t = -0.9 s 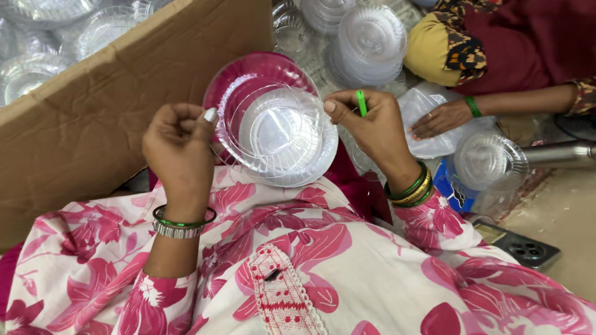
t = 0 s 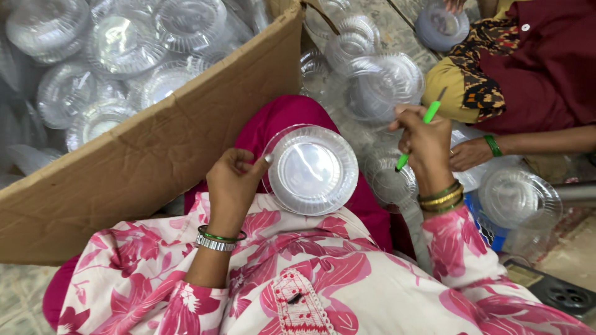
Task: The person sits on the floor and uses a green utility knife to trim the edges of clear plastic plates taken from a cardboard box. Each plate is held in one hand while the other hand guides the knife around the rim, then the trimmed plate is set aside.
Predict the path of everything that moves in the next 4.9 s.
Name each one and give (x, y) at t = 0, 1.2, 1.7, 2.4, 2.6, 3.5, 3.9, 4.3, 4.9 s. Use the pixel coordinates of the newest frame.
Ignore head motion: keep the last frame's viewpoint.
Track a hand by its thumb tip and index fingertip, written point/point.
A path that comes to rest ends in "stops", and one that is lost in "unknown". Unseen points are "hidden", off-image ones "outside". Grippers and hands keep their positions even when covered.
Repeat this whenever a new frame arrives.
green utility knife: (421, 128) (420, 130) (397, 133) (419, 126) (421, 127) (393, 132) (422, 130) (387, 137) (415, 124)
clear plastic plate: (307, 167) (389, 85) (396, 78) hidden hidden hidden hidden hidden hidden
clear plastic plate: hidden (310, 172) (293, 152) (382, 85) (398, 80) (398, 80) hidden hidden hidden
clear plastic plate: hidden hidden hidden (310, 171) (306, 170) (324, 110) (399, 76) (399, 76) hidden
clear plastic plate: hidden hidden hidden hidden hidden hidden (302, 171) (302, 152) (357, 97)
left hand: (266, 156)/(253, 160) (272, 172)/(263, 175) (253, 156)/(251, 161) (272, 170)/(262, 174) (268, 168)/(262, 175) (256, 156)/(255, 163) (262, 169)/(259, 172) (253, 156)/(252, 157) (268, 163)/(261, 170)
right hand: (399, 109)/(396, 108) (405, 104)/(408, 96) (369, 118)/(364, 117) (401, 105)/(399, 101) (404, 108)/(406, 102) (365, 121)/(363, 119) (409, 108)/(407, 105) (360, 126)/(351, 126) (394, 105)/(391, 105)

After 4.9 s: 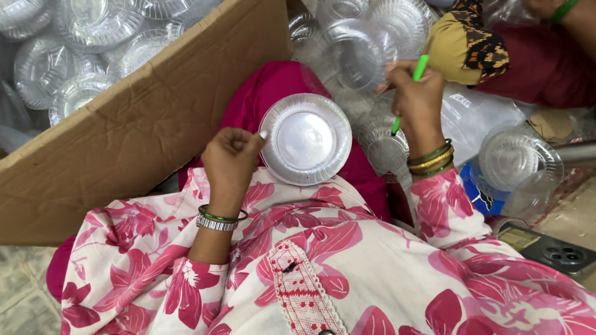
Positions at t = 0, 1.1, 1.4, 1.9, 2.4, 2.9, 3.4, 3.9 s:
green utility knife: (413, 86) (374, 104) (348, 127) (356, 106) (348, 73) (366, 65) (430, 85) (384, 92)
clear plastic plate: (352, 60) (392, 30) (392, 30) (392, 30) (392, 30) (392, 30) hidden hidden
clear plastic plate: (304, 138) (277, 93) (279, 78) (244, 66) (252, 83) (276, 91) (394, 31) (394, 31)
clear plastic plate: hidden hidden hidden hidden hidden hidden (302, 140) (276, 112)
left hand: (261, 133)/(254, 141) (232, 121)/(227, 126) (235, 121)/(229, 125) (207, 116)/(202, 122) (218, 120)/(216, 126) (229, 125)/(228, 127) (272, 146)/(259, 148) (239, 127)/(237, 130)
right hand: (390, 66)/(388, 67) (336, 108)/(334, 102) (311, 129)/(308, 122) (327, 120)/(327, 121) (271, 90)/(283, 81) (327, 68)/(326, 55) (415, 68)/(416, 65) (357, 79)/(351, 80)

